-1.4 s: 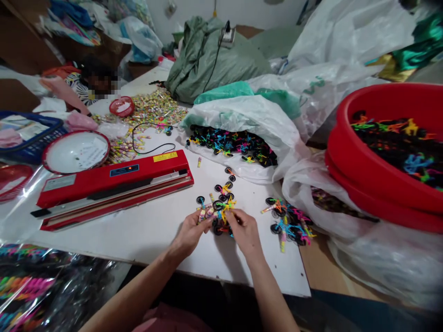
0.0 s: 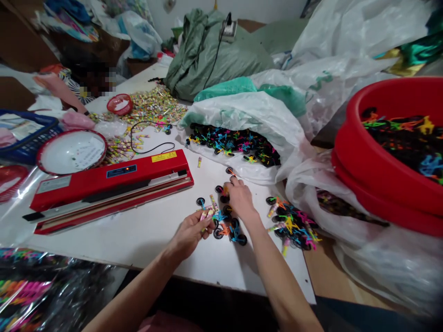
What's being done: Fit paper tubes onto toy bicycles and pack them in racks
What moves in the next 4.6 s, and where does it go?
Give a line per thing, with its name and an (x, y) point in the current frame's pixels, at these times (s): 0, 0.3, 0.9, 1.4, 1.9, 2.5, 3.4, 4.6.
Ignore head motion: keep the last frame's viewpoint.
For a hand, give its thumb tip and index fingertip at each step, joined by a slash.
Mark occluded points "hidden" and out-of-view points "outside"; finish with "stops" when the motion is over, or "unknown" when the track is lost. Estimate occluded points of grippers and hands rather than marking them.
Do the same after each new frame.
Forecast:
yellow toy bicycle: (224, 195) (224, 194) (213, 211) (219, 223) (236, 226) (279, 210) stops
yellow toy bicycle: hidden hidden (229, 203) (229, 203) (229, 203) (239, 201) (249, 203) (216, 227)
handful of paper tubes: (206, 215) (198, 202) (201, 201) (202, 217) (213, 224) (185, 208) hidden (196, 226)
left hand: (210, 217)/(212, 216) (204, 198)/(205, 197) (210, 201)/(207, 196) (211, 222)/(211, 221) (221, 223)/(222, 225) (191, 211)/(192, 209) (207, 208)/(210, 204) (211, 233)/(206, 232)
right hand: (237, 191)/(231, 189) (228, 188)/(226, 186) (219, 205)/(220, 213) (217, 218)/(221, 223) (243, 221)/(244, 228) (248, 208)/(239, 199) (247, 203)/(246, 206) (217, 225)/(219, 229)

